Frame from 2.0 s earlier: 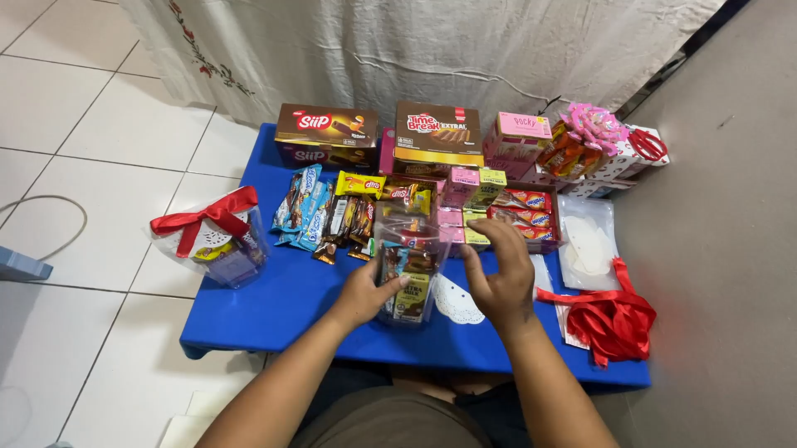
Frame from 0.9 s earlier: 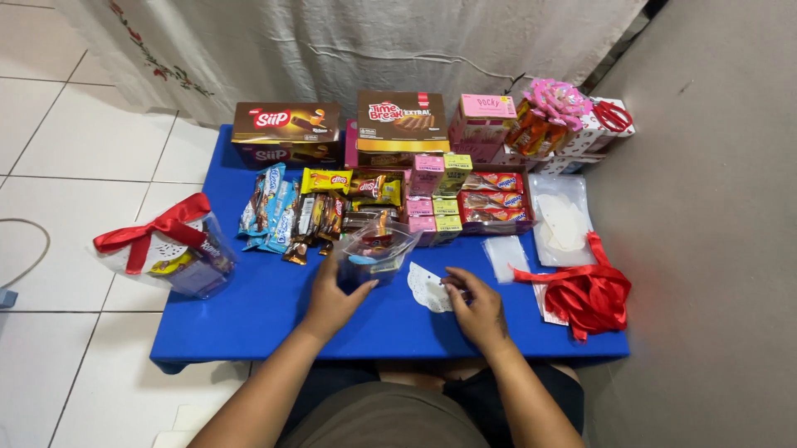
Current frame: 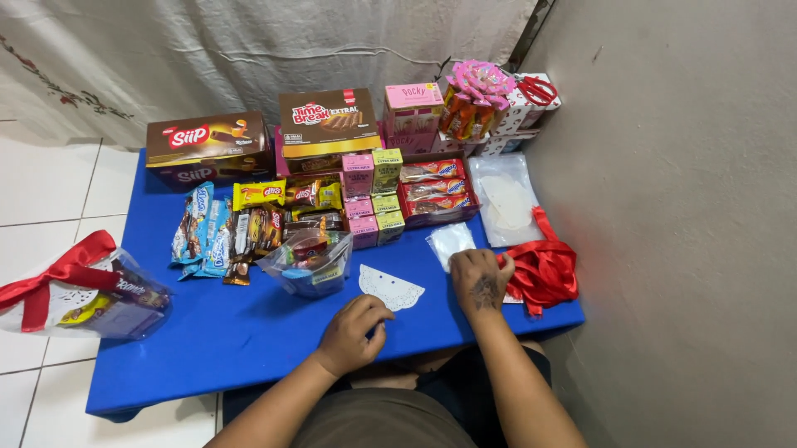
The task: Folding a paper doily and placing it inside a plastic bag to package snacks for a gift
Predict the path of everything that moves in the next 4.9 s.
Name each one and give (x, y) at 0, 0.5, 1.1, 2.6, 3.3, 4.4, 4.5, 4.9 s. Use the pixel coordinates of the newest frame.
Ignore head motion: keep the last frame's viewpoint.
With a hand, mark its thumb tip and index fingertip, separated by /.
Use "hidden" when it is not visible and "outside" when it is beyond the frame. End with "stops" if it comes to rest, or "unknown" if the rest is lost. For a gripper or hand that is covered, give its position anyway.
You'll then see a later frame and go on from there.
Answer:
small pale pink printed card: hidden hidden hidden hidden hidden (501, 272) (497, 269) (442, 291)
small clear plastic sleeve: (453, 248) (398, 288) (378, 308) (378, 311) (378, 311) (380, 310) (380, 306) (379, 284)
left hand: (380, 323)/(392, 318) (393, 294)/(400, 285) (376, 302)/(382, 294) (375, 307)/(382, 300) (375, 305)/(382, 299) (375, 304)/(382, 298) (371, 300)/(378, 292) (386, 296)/(382, 285)
right hand: (453, 265)/(458, 260) (405, 299)/(404, 297) (496, 305)/(501, 299) (508, 288)/(515, 268) (513, 289)/(513, 289) (517, 283)/(513, 278) (513, 280)/(508, 274) (458, 297)/(474, 275)

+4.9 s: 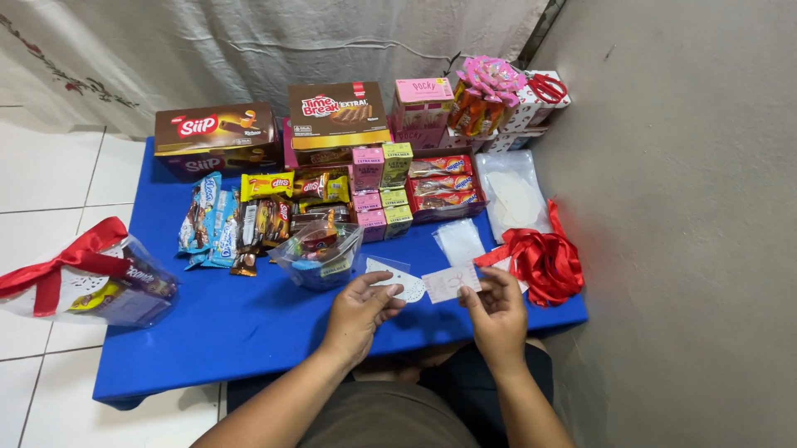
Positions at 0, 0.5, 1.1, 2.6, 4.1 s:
small pale pink printed card: (451, 283) (443, 284) (434, 288) (434, 291) (411, 295)
small clear plastic sleeve: (387, 275) (388, 277) (390, 276) (385, 273) (408, 289)
left hand: (394, 287)/(390, 276) (392, 287)/(393, 283) (393, 285)/(393, 281) (389, 283)/(388, 278) (396, 298)/(407, 288)
right hand: (467, 289)/(483, 268) (449, 294)/(456, 298) (439, 300)/(445, 307) (439, 304)/(444, 311) (431, 304)/(433, 305)

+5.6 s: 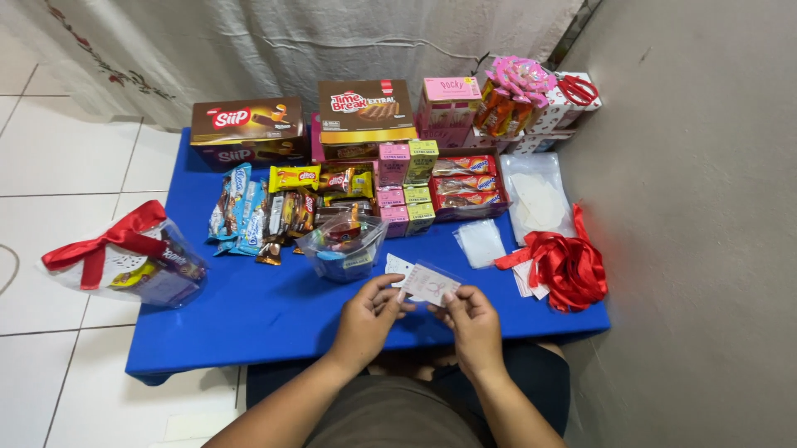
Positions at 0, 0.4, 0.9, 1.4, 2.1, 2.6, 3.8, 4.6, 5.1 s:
clear plastic pouch of snacks: (344, 248) (344, 248) (366, 259) (384, 299) (384, 298) (391, 278) stops
small pale pink printed card: (430, 286) (436, 272) (477, 239) (446, 276) (437, 283) (432, 280) (414, 287) (406, 285) (398, 285)
small clear plastic sleeve: (430, 284) (437, 270) (477, 237) (446, 275) (437, 282) (432, 279) (415, 286) (407, 284) (399, 284)
left hand: (402, 297)/(403, 279) (349, 279)/(300, 247) (360, 292)/(347, 264) (359, 326)/(355, 288) (359, 304)/(360, 273) (356, 286)/(344, 258) (367, 285)/(356, 256) stops
right hand: (448, 295)/(451, 298) (454, 281)/(456, 281) (501, 248)/(505, 247) (456, 275)/(457, 279) (429, 286)/(432, 270) (439, 276)/(434, 267) (442, 284)/(436, 279) (443, 282)/(433, 280) (442, 282)/(436, 271)

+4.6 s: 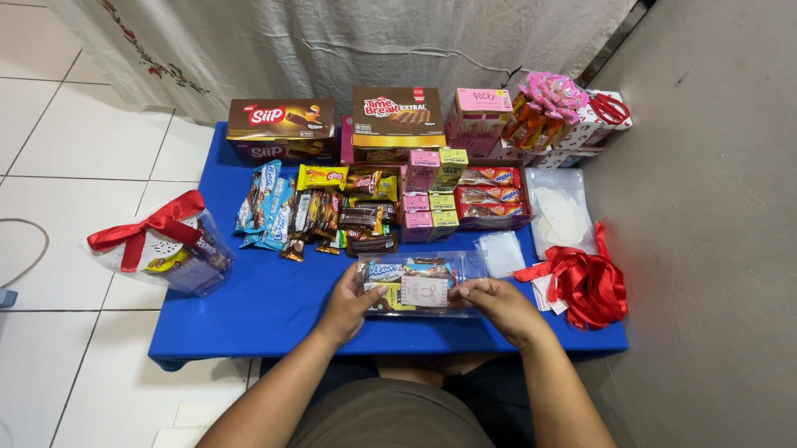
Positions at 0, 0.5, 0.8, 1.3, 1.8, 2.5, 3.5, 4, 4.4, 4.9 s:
left hand: (387, 288)/(378, 259) (387, 289)/(378, 259) (390, 292)/(381, 258) (390, 293)/(380, 265) (392, 299)/(387, 268) (405, 265)/(408, 255) (412, 261)/(410, 259) (405, 256)/(402, 266) stops
right hand: (462, 290)/(452, 287) (462, 291)/(456, 279) (467, 292)/(458, 276) (467, 291)/(466, 278) (451, 268)/(446, 263) (418, 283)/(421, 264) (424, 271)/(432, 246) (434, 265)/(431, 262) stops

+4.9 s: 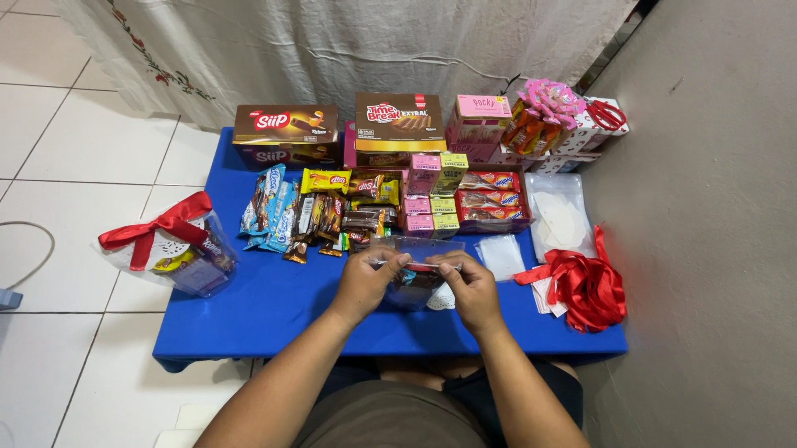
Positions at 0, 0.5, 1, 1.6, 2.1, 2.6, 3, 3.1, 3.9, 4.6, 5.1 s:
clear plastic pouch of snacks: (415, 273) (415, 274) (414, 274) (414, 274) (413, 277) (413, 276) (414, 277) (414, 277) (390, 274) (410, 276) (411, 276)
folded white paper doily: (441, 299) (441, 299) (441, 299) (441, 299) (441, 299) (441, 299) (441, 299) (441, 299) (433, 291) (473, 227) (476, 228)
left hand: (410, 257)/(404, 268) (412, 267)/(409, 266) (413, 262)/(406, 266) (397, 263)/(397, 267) (409, 274)/(405, 267) (415, 272)/(408, 269) (409, 269)/(408, 271) (406, 266)/(406, 271) (365, 249)/(384, 251) (390, 252)/(408, 260) (396, 253)/(409, 257)
right hand: (440, 263)/(432, 266) (442, 263)/(433, 265) (420, 270)/(433, 249) (425, 268)/(434, 255) (416, 270)/(420, 267) (415, 275)/(423, 256) (424, 272)/(432, 252) (428, 269)/(434, 250) (446, 301)/(450, 285) (496, 237)/(507, 218) (510, 263)/(496, 232)

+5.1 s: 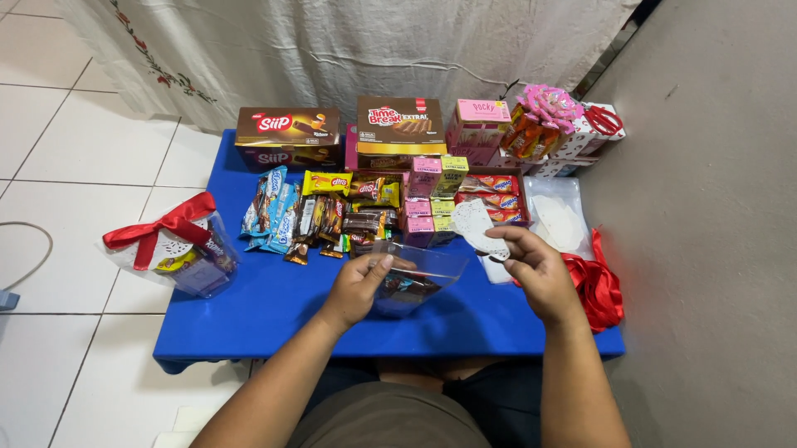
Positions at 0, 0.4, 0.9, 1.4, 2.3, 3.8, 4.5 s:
folded white paper doily: (478, 229) (505, 234) (489, 243) (484, 246) (434, 258) (405, 265) (409, 269)
left hand: (398, 255)/(410, 258) (401, 261)/(416, 268) (408, 262)/(421, 266) (408, 261)/(421, 268) (400, 264)/(414, 267) (389, 254)/(394, 259) (395, 258)/(397, 263)
right hand: (510, 265)/(496, 235) (529, 225)/(520, 223) (497, 227)/(512, 213) (494, 229)/(507, 215) (438, 242)/(432, 246) (434, 256)/(432, 241) (444, 262)/(444, 248)

